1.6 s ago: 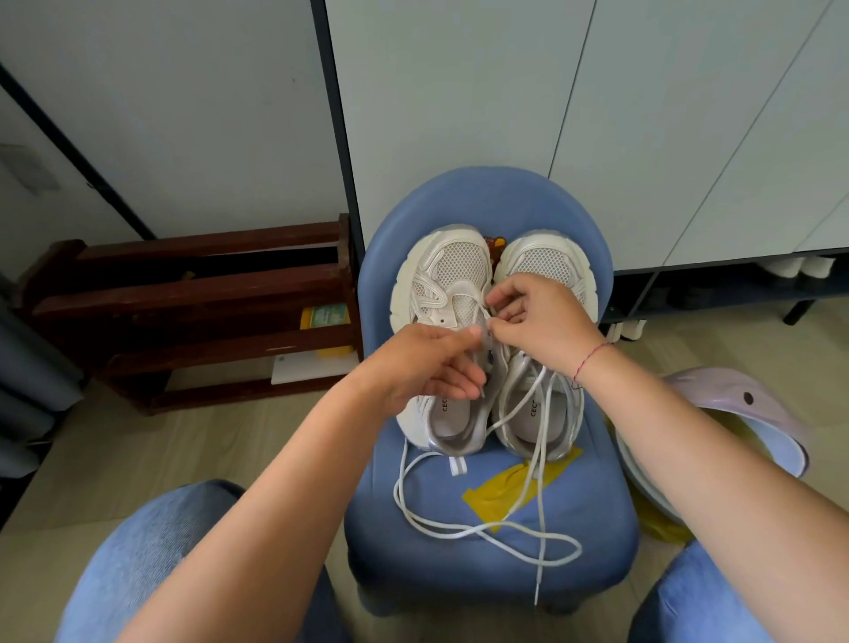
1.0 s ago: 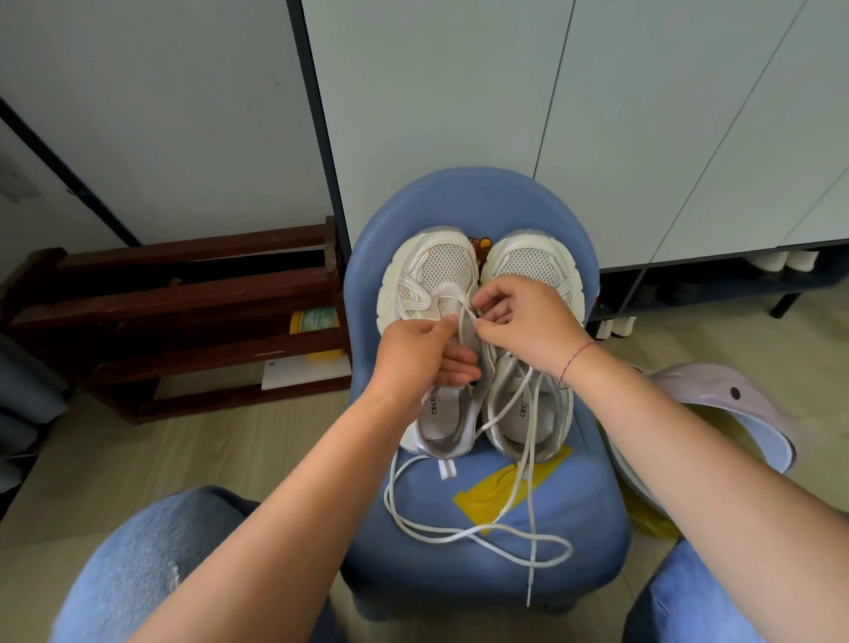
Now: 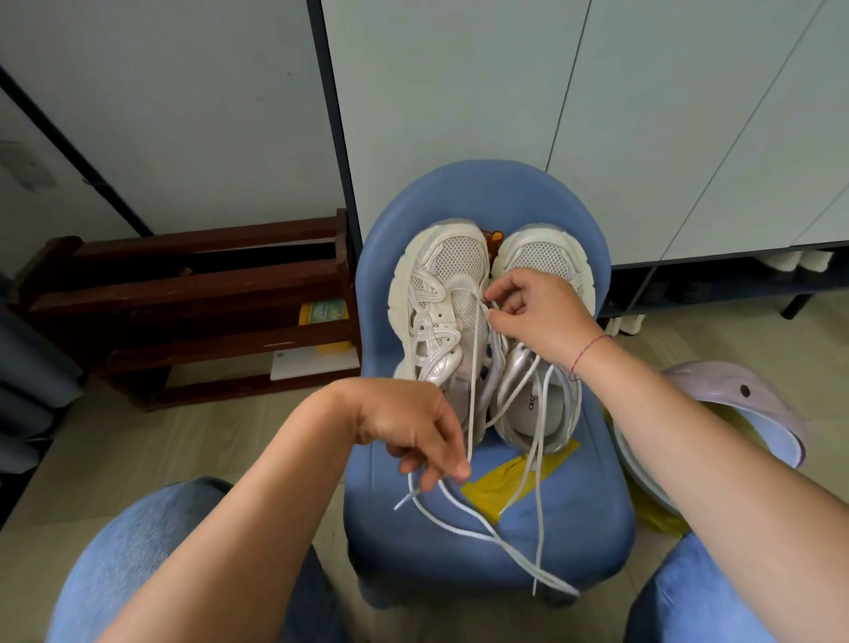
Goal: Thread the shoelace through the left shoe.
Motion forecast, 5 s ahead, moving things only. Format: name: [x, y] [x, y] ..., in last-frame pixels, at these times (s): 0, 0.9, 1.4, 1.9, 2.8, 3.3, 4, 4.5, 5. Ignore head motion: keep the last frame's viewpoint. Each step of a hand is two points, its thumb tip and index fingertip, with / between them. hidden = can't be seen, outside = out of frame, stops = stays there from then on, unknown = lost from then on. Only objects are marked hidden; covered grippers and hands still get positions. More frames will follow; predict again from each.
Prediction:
white shoelace: [467, 457] [488, 438] [476, 414] [496, 455] [469, 437] [467, 438] [486, 446] [481, 434] [535, 349]
left hand: [466, 469]/[458, 476] [482, 327]/[485, 343] [478, 433]/[475, 439] [486, 504]/[497, 523] [466, 300]/[473, 318] [481, 334]/[477, 342] [484, 468]/[476, 477] [456, 307]/[462, 311] [475, 311]/[472, 280]
right hand: [488, 312]/[484, 298] [487, 311]/[486, 296] [488, 313]/[485, 297] [487, 312]/[486, 296] [487, 310]/[486, 296] [487, 312]/[485, 298] [487, 312]/[487, 300] [488, 300]/[484, 289] [514, 267]/[511, 275]

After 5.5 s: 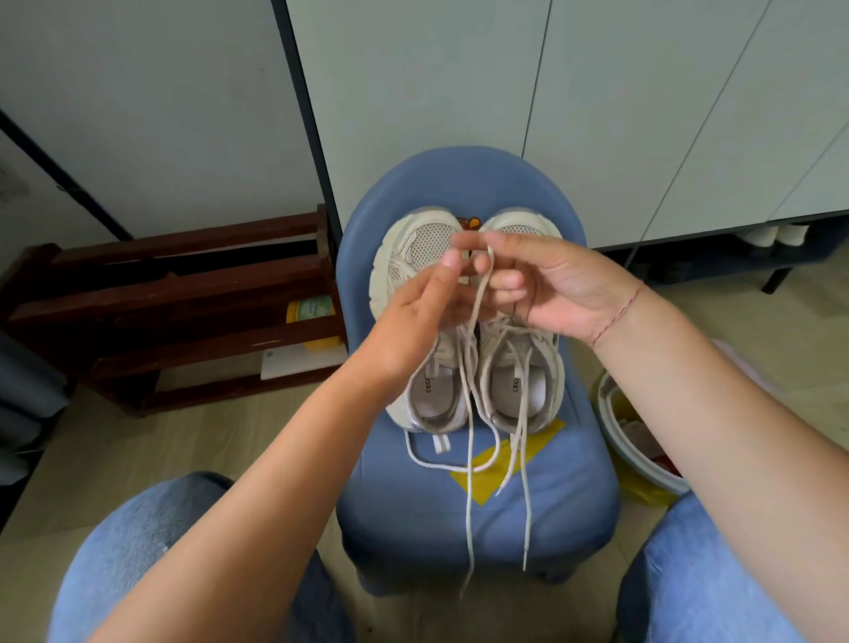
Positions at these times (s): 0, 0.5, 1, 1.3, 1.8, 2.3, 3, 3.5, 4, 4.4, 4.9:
white shoelace: [470, 338] [464, 285] [470, 270] [461, 273] [465, 256] [445, 267] [452, 250] stops
left hand: [462, 255]/[498, 272] [467, 303]/[489, 334] [466, 295]/[479, 333] [443, 287]/[458, 323] [412, 284]/[434, 299] [392, 281]/[400, 278] [408, 274]/[406, 270] [397, 267]/[401, 269] [413, 272]/[404, 273] [441, 294]/[403, 275] [408, 288]/[405, 281]
right hand: [485, 237]/[454, 245] [471, 241]/[452, 260] [448, 271]/[431, 295] [526, 214]/[505, 230] [468, 260]/[454, 259] [445, 294]/[430, 287] [433, 296]/[418, 288] [432, 297]/[419, 287] [431, 298]/[416, 288] [450, 316]/[417, 288] [447, 305]/[428, 290]

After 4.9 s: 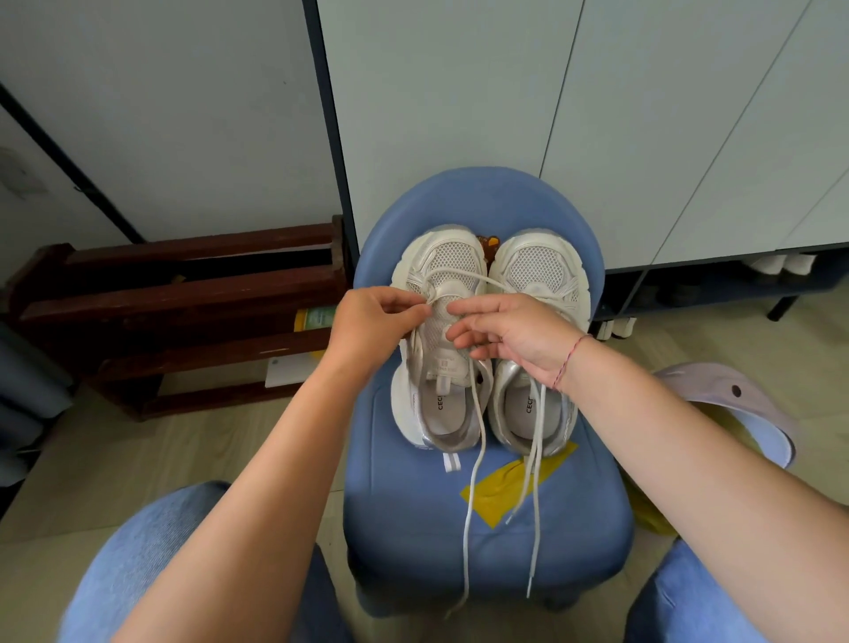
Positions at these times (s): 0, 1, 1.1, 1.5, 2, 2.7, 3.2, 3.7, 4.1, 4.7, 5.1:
white shoelace: [471, 274] [475, 274] [477, 275] [481, 281] [483, 281] [439, 364] [445, 391] [454, 398] [437, 410] [456, 403] [442, 425]
left hand: [427, 304]/[424, 297] [426, 301]/[423, 276] [425, 302]/[425, 279] [426, 301]/[422, 279] [426, 304]/[427, 288] stops
right hand: [466, 323]/[447, 307] [437, 329]/[421, 303] [437, 328]/[424, 299] [443, 322]/[426, 305] [442, 306]/[430, 308] [451, 456]/[443, 477] [459, 572]/[460, 595] [461, 423]/[453, 432] [432, 488]/[424, 504] [452, 414]/[450, 406] [441, 472]/[429, 488]

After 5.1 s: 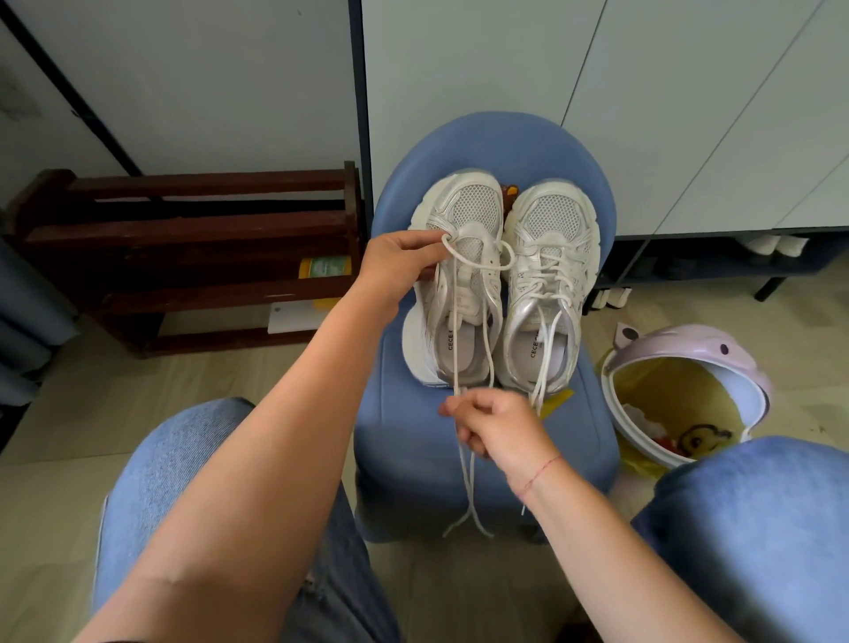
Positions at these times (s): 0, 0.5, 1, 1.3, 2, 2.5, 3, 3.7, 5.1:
white shoelace: [455, 358] [457, 358] [485, 369] [489, 370] [473, 389] [471, 390] [476, 381] [505, 353] [516, 280]
left hand: [449, 247]/[448, 235] [449, 247]/[447, 234] [450, 247]/[446, 235] [450, 246]/[445, 234] [451, 248]/[446, 236] [452, 247]/[448, 235] [456, 247]/[447, 239] [456, 255]/[468, 282] [380, 231]/[381, 218]
right hand: [451, 400]/[441, 413] [449, 393]/[435, 405] [480, 392]/[471, 416] [491, 393]/[478, 408] [460, 431]/[458, 451] [436, 447]/[443, 458] [445, 415]/[452, 436] [523, 313]/[500, 343] [637, 378]/[618, 383]

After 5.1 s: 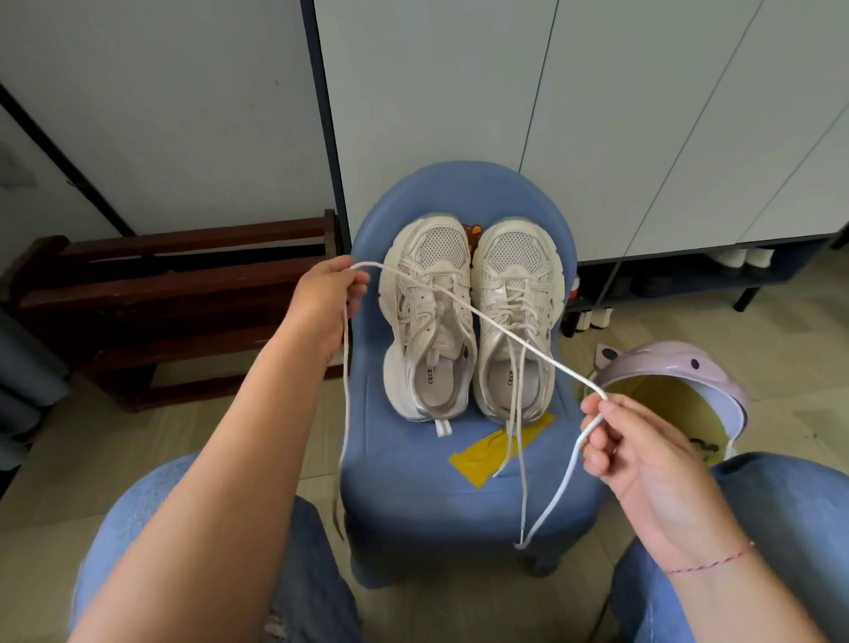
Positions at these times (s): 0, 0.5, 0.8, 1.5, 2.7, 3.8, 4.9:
white shoelace: [480, 314] [517, 304] [508, 291] [482, 291] [466, 284] [465, 284] [457, 288]
left hand: [353, 276]/[354, 264] [539, 370]/[549, 394] [490, 333]/[508, 357] [461, 296]/[468, 316] [447, 300]/[466, 291] [451, 305]/[464, 298] [441, 336]/[442, 341]
right hand: [596, 401]/[577, 407] [583, 318]/[568, 314] [557, 281]/[556, 255] [528, 260]/[520, 241] [477, 274]/[470, 277] [472, 285]/[477, 286] [471, 314]/[482, 295]

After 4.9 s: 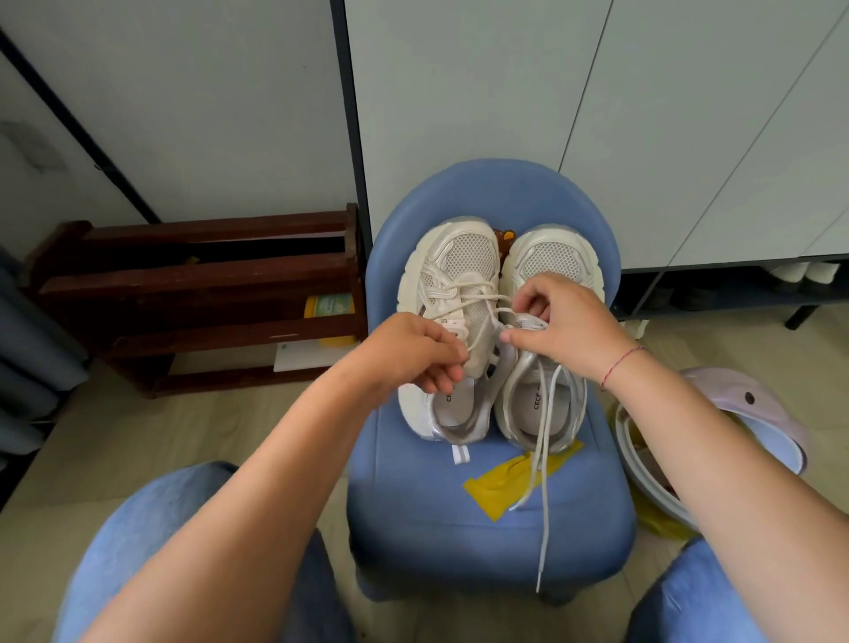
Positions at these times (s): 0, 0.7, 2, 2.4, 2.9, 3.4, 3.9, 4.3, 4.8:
white shoelace: [484, 302] [489, 312] [486, 331] [493, 323] [490, 357] [481, 397] [480, 395] [473, 395] [485, 400]
left hand: [463, 354]/[464, 361] [483, 326]/[486, 312] [476, 311]/[483, 317] [492, 322]/[499, 337] [489, 398]/[486, 404] [481, 455]/[470, 467] [492, 320]/[492, 328] [490, 340]/[482, 356] [492, 360]/[480, 378]
right hand: [498, 331]/[512, 310] [498, 328]/[503, 326] [494, 326]/[500, 324] [496, 326]/[501, 327] stops

